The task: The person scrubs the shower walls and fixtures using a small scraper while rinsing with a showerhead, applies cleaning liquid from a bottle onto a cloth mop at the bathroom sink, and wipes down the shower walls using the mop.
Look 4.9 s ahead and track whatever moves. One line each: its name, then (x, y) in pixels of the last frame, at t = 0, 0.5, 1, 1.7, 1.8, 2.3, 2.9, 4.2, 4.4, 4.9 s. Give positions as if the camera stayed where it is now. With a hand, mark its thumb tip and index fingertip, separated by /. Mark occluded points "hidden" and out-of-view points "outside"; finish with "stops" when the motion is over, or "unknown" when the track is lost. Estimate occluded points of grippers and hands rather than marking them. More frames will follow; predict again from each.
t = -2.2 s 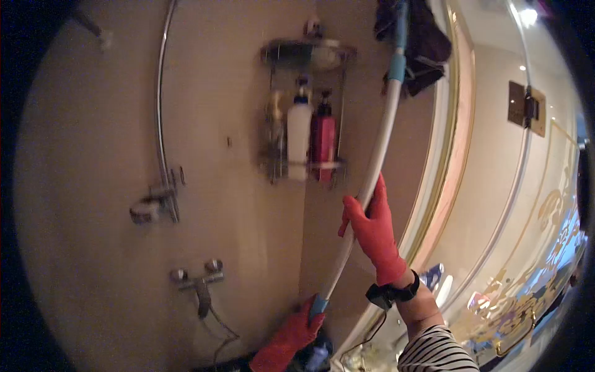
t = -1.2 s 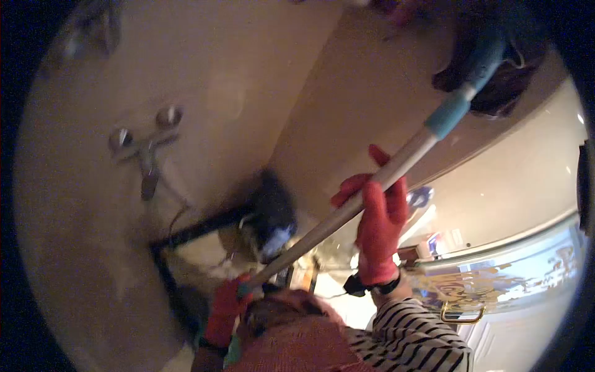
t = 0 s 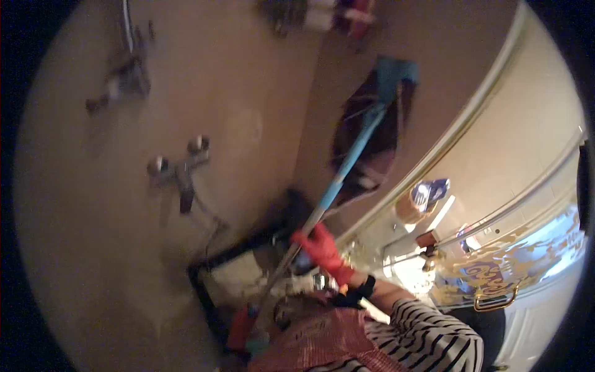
blue flat mop with dark purple cloth: (325, 202) (289, 197) (264, 226) (232, 269) (255, 297) (252, 246) (206, 334) (188, 282) (211, 277) (236, 271)
left hand: (260, 309)/(252, 304) (250, 326)/(239, 321) (272, 350)/(263, 349) (299, 352)/(300, 355) (307, 350)/(306, 356) (276, 358)/(267, 353) outside (253, 309)/(257, 313) (266, 320)/(270, 324) (278, 321)/(278, 324)
right hand: (296, 233)/(302, 225) (263, 216)/(263, 220) (246, 241)/(248, 249) (222, 273)/(229, 282) (224, 269)/(228, 278) (246, 249)/(249, 258) (205, 330)/(205, 330) (189, 286)/(190, 284) (221, 281)/(222, 282) (252, 274)/(252, 271)

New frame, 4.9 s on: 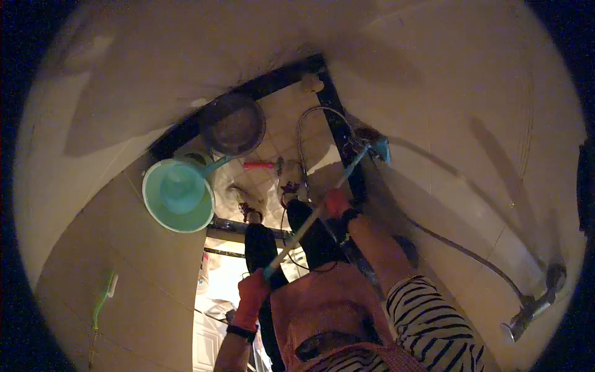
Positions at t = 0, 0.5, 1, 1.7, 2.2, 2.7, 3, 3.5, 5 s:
blue flat mop with dark purple cloth: (337, 186) (309, 128) (320, 150) (354, 211) (325, 134) (387, 162) (357, 128) hidden hidden
left hand: (266, 279)/(260, 274) (258, 234)/(250, 229) (268, 246)/(261, 247) (238, 284)/(237, 282) (259, 258)/(257, 253) (255, 271)/(250, 261) (249, 261)/(236, 251) (358, 347)/(319, 319) unknown
right hand: (326, 201)/(328, 199) (295, 139)/(296, 137) (311, 151)/(315, 147) (321, 221)/(329, 210) (310, 139)/(313, 143) (349, 191)/(358, 182) (332, 137)/(343, 130) unknown

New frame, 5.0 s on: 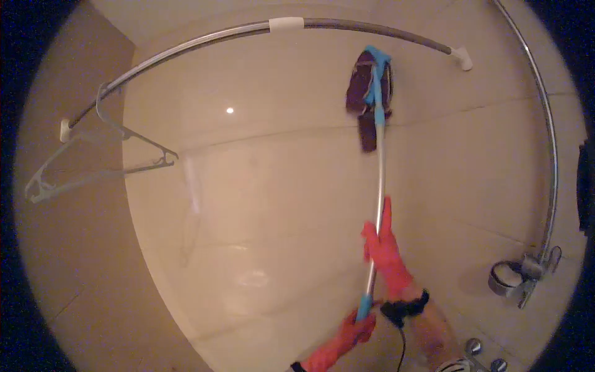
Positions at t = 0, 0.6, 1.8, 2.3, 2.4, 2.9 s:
blue flat mop with dark purple cloth: (381, 158) (351, 74) (486, 104) (177, 236) (192, 244) (400, 189)
left hand: (371, 314)/(376, 304) (373, 211)/(369, 205) (487, 328)/(481, 331) outside outside outside
right hand: (365, 224)/(391, 198) (340, 112)/(355, 86) (483, 104)/(482, 98) (182, 249)/(195, 210) (196, 257)/(213, 214) (376, 200)/(400, 181)

